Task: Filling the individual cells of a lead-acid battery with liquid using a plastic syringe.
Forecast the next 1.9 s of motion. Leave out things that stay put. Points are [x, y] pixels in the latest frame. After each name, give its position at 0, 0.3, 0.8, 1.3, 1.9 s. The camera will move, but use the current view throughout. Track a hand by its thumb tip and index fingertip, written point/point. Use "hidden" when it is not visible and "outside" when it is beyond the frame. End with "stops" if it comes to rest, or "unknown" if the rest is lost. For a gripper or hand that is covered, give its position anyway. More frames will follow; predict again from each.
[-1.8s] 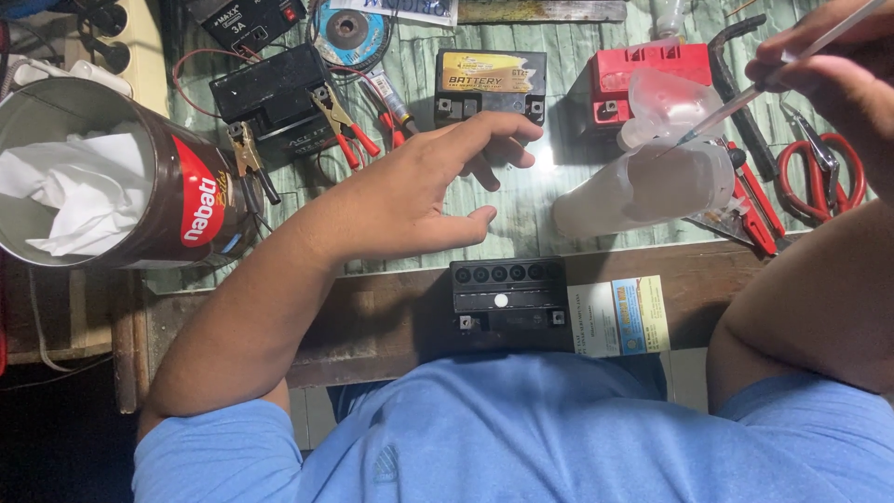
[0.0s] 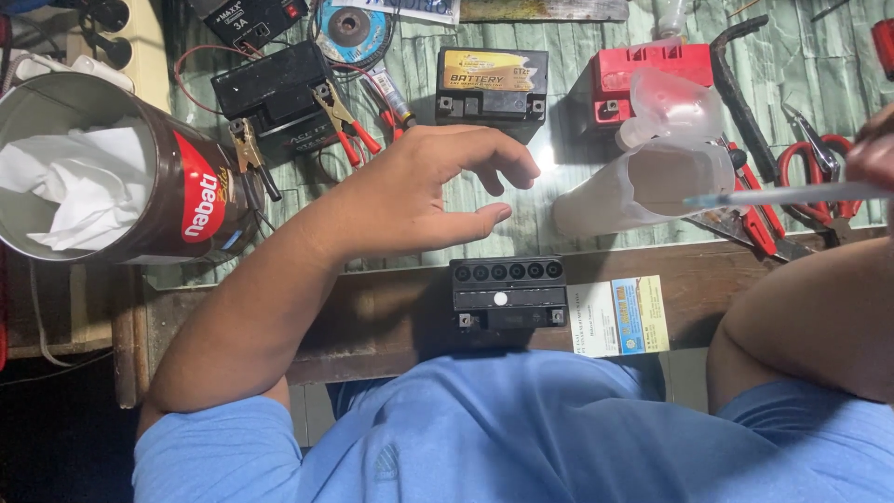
thin clear plastic syringe: hidden [616, 257] [513, 261] hidden hidden
left hand: [505, 214]/[530, 181] [508, 237]/[534, 203] [507, 228]/[528, 206] [503, 229]/[529, 207] [498, 234]/[528, 216]

